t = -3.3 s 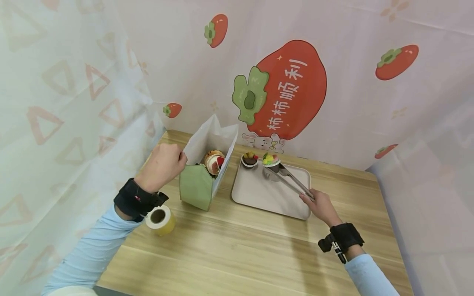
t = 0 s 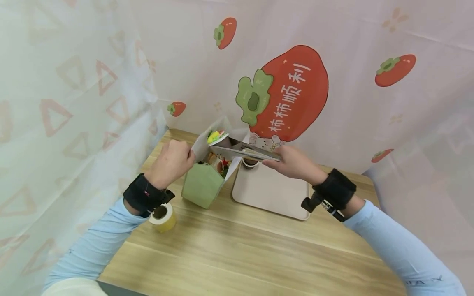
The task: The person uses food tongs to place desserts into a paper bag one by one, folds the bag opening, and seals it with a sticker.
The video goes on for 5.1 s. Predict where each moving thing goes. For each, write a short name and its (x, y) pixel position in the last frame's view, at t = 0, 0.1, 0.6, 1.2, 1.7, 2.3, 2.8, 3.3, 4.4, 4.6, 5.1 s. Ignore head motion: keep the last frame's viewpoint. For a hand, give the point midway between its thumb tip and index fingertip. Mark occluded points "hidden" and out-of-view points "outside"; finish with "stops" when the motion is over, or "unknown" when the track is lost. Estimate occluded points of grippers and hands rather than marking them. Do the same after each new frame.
metal food tongs: (246, 151) (244, 151) (240, 147) (259, 139) (288, 155) (277, 170) (270, 169) (269, 170) (279, 146) (267, 140) (250, 150)
chocolate cupcake with fruit topping: (250, 163) (250, 163) (250, 163) (250, 163) (250, 163) (250, 163) (250, 163) (251, 158) (255, 125) (237, 120) (214, 144)
left hand: (182, 155) (184, 156) (192, 157) (182, 154) (181, 153) stops
right hand: (263, 164) (260, 165) (246, 154) (268, 146) (300, 176) (288, 186) (280, 183) (278, 184) (293, 169) (286, 164) (266, 158)

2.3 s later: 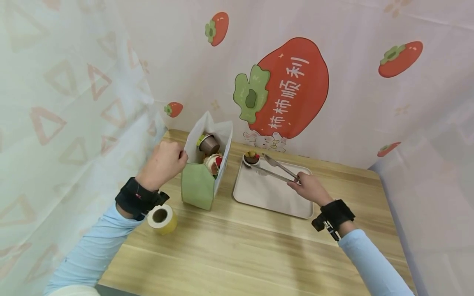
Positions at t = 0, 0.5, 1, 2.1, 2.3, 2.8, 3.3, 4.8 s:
metal food tongs: (276, 169) (269, 169) (270, 169) (276, 145) (263, 140) (244, 151) (226, 163) (306, 170)
chocolate cupcake with fruit topping: (251, 159) (251, 159) (250, 157) (250, 125) (231, 120) (207, 146) (213, 165) (206, 165)
right hand: (290, 185) (281, 182) (280, 184) (292, 169) (284, 164) (263, 159) (236, 166) (316, 192)

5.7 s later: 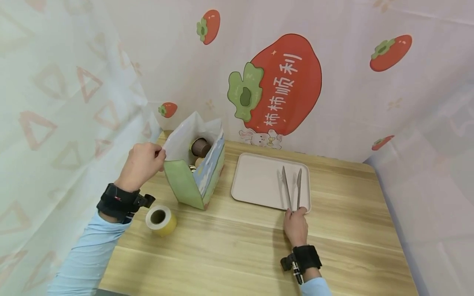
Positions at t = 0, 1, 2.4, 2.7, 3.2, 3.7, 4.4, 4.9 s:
metal food tongs: (292, 191) (280, 196) stops
landscape-print paper bag: (196, 165) (192, 164) (196, 165) (196, 164) (196, 166) (195, 164) (229, 192) (255, 221)
left hand: (158, 156) (161, 166) (164, 171) (163, 161) (163, 160) (158, 151) (193, 160) (222, 190)
right hand: (291, 211) (240, 131) (203, 127) (207, 129) (208, 128) (212, 128) (264, 167) (291, 202)

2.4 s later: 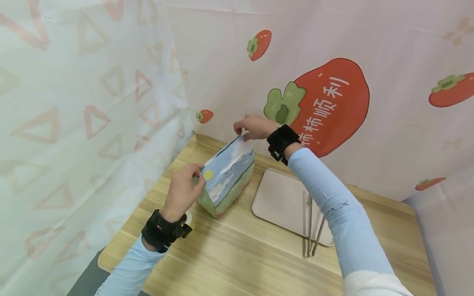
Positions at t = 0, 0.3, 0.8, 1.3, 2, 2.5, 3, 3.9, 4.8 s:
landscape-print paper bag: (227, 176) (226, 175) (226, 177) (226, 175) (259, 211) (282, 246) (282, 240) (280, 238) (279, 237)
left hand: (196, 178) (196, 168) (196, 167) (193, 157) (226, 173) (251, 208) (254, 212) (248, 214) (246, 221)
right hand: (237, 138) (241, 141) (241, 140) (246, 141) (298, 190) (324, 233) (313, 229) (316, 234) (306, 244)

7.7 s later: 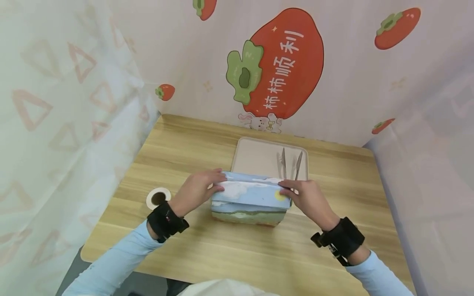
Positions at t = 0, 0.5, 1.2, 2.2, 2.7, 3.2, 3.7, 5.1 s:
landscape-print paper bag: (250, 199) (248, 201) (246, 203) (251, 200) (251, 201) (250, 201) (263, 197) (267, 194)
left hand: (222, 184) (217, 184) (219, 187) (223, 185) (221, 184) (221, 189) (237, 183) (188, 175)
right hand: (276, 190) (245, 189) (229, 192) (274, 188) (274, 189) (272, 194) (288, 193) (239, 195)

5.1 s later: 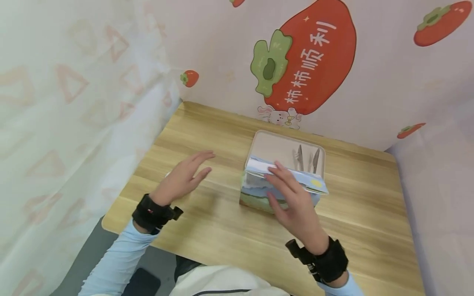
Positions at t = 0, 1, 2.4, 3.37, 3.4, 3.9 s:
white sticker: hidden hidden (198, 182) (211, 186) (211, 186) (231, 189)
left hand: (209, 163) (175, 181) (184, 181) (205, 182) (206, 182) (219, 184)
right hand: (263, 185) (183, 181) (201, 183) (210, 190) (211, 190) (235, 185)

